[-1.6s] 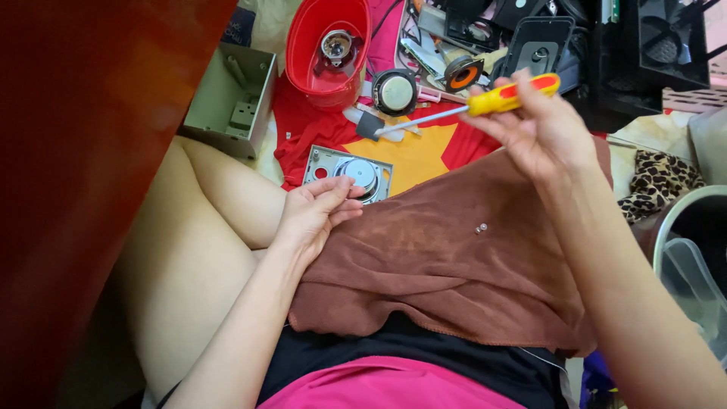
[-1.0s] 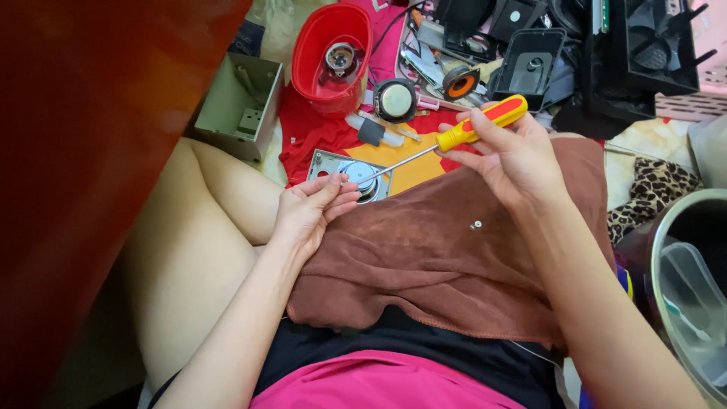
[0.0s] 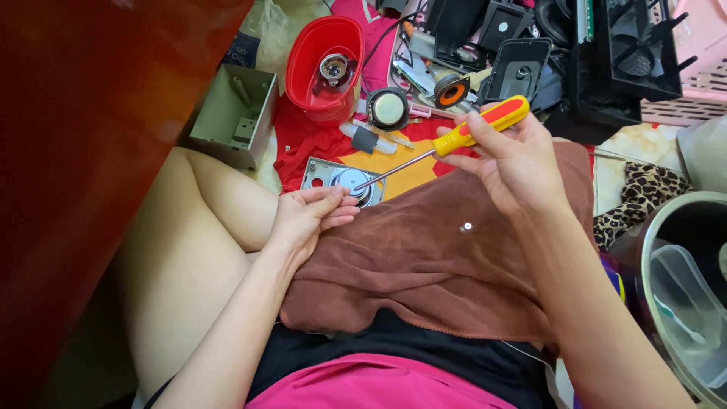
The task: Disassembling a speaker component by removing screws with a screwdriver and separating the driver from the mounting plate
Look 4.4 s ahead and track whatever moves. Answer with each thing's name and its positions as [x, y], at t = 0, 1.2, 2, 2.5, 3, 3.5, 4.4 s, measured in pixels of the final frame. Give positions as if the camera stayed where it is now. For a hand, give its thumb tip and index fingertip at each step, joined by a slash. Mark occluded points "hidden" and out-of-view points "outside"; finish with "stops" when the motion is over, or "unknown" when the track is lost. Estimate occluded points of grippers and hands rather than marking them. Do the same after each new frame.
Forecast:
yellow and red screwdriver: [452, 141] [441, 141] [428, 142] [414, 147] [386, 155] [375, 167] [394, 156]
small silver screw: [348, 192] [341, 190] [335, 190] [322, 186] [291, 170] [285, 170] [299, 166]
left hand: [339, 187]/[345, 191] [337, 184]/[343, 187] [327, 179]/[338, 188] [316, 174]/[330, 176] [279, 164]/[295, 163] [273, 165]/[291, 166] [288, 162]/[301, 168]
right hand: [470, 113]/[483, 101] [462, 115]/[476, 103] [440, 126]/[461, 100] [424, 136]/[451, 106] [396, 158]/[421, 126] [379, 176]/[405, 146] [406, 158]/[434, 128]

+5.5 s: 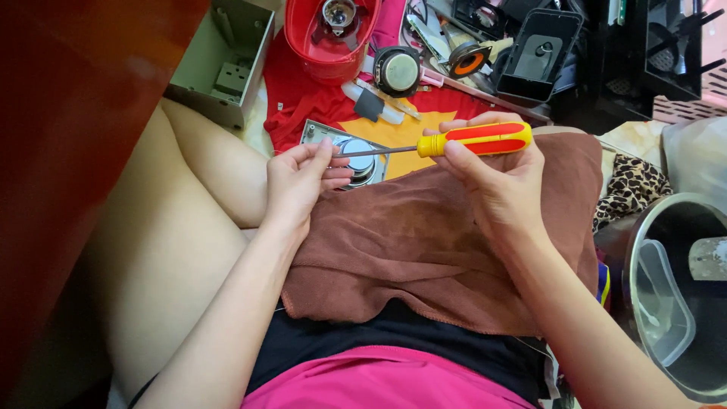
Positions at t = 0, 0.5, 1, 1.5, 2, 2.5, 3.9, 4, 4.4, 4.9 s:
yellow and red screwdriver: [436, 145] [480, 154] [457, 126] [448, 126] [446, 127] [429, 114] [397, 120] stops
small silver screw: [334, 157] [379, 166] [379, 144] [377, 146] [375, 147] hidden hidden hidden hidden hidden
left hand: [324, 139]/[334, 150] [310, 142]/[325, 151] [318, 148]/[328, 152] [318, 149]/[328, 152] [320, 150]/[330, 153] [328, 155]/[332, 158] [405, 132]/[399, 121] stops
right hand: [454, 144]/[481, 117] [499, 154]/[524, 129] [460, 122]/[487, 101] [449, 120]/[475, 99] [446, 123]/[471, 100] [420, 126]/[439, 89] [403, 131]/[406, 99] [402, 124]/[412, 98] [397, 121]/[403, 90] [398, 124]/[405, 97]

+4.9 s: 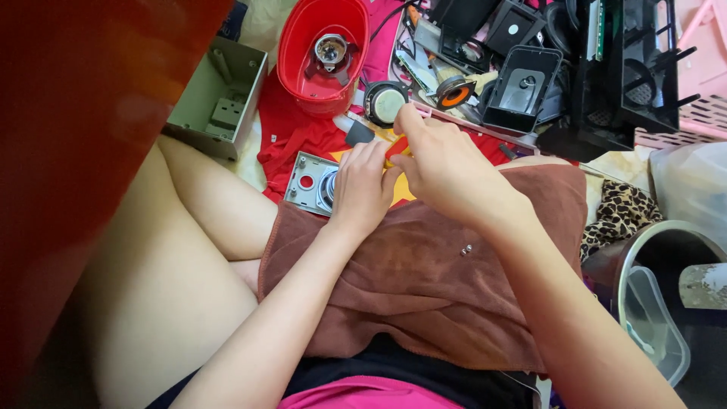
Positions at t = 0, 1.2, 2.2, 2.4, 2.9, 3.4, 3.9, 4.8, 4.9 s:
right hand: [396, 158]/[402, 132] [400, 159]/[411, 133] [387, 145]/[411, 131] [392, 148]/[411, 133] [399, 151]/[413, 134] [393, 148]/[397, 129] [393, 131]/[406, 124] [393, 130]/[416, 129] [395, 138]/[415, 129]

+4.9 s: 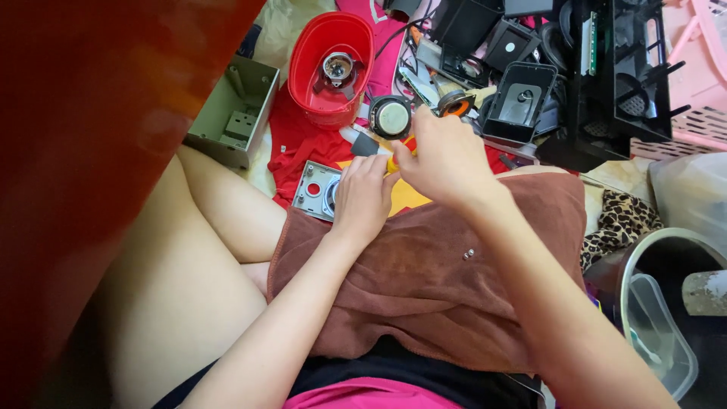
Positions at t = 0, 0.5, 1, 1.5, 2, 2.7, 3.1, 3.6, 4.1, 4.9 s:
right hand: [400, 147]/[419, 139] [397, 153]/[414, 136] [401, 161]/[410, 140] [400, 149]/[418, 134] [403, 141]/[431, 135] [401, 155]/[416, 143] [413, 166]/[408, 145] [401, 147]/[420, 142] [386, 136]/[415, 146] [386, 133]/[429, 159]

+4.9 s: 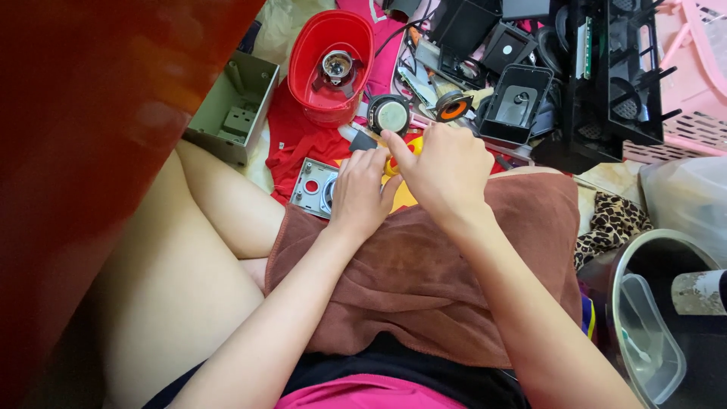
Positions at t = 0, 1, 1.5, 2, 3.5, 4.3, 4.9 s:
yellow and red screwdriver: [393, 164] [285, 128] [290, 139] [295, 135] [301, 136] stops
left hand: [400, 174]/[393, 157] [307, 136]/[301, 123] [312, 147]/[311, 140] [315, 143]/[312, 138] [323, 143]/[315, 138] stops
right hand: [387, 130]/[429, 156] [398, 190]/[379, 181] [390, 203]/[372, 192] [384, 206]/[370, 184] stops

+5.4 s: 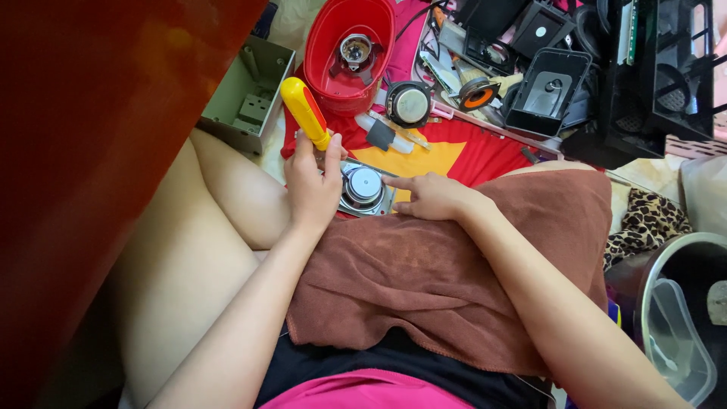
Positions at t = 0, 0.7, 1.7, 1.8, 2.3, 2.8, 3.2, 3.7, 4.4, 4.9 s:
yellow and red screwdriver: [315, 130] [322, 130] [507, 158] [505, 158] [526, 128] [515, 131] [522, 132] [518, 132] stops
small silver screw: hidden hidden [485, 250] [485, 250] [485, 250] hidden hidden hidden [497, 233] [419, 179]
left hand: [339, 137]/[331, 132] [341, 138]/[335, 132] [440, 194]/[445, 217] [430, 195]/[441, 218] [425, 196]/[434, 199] [496, 255]/[499, 235] [501, 246]/[492, 238] [501, 238]/[490, 233] [499, 236]/[495, 232] [425, 183]/[415, 175]
right hand: [399, 205]/[386, 180] [399, 189]/[388, 161] [532, 117]/[504, 142] [533, 123]/[503, 141] [565, 109]/[533, 116] [556, 107]/[522, 115] [565, 106]/[530, 115] [559, 108]/[526, 117] [557, 107]/[524, 117] [552, 108]/[522, 120]

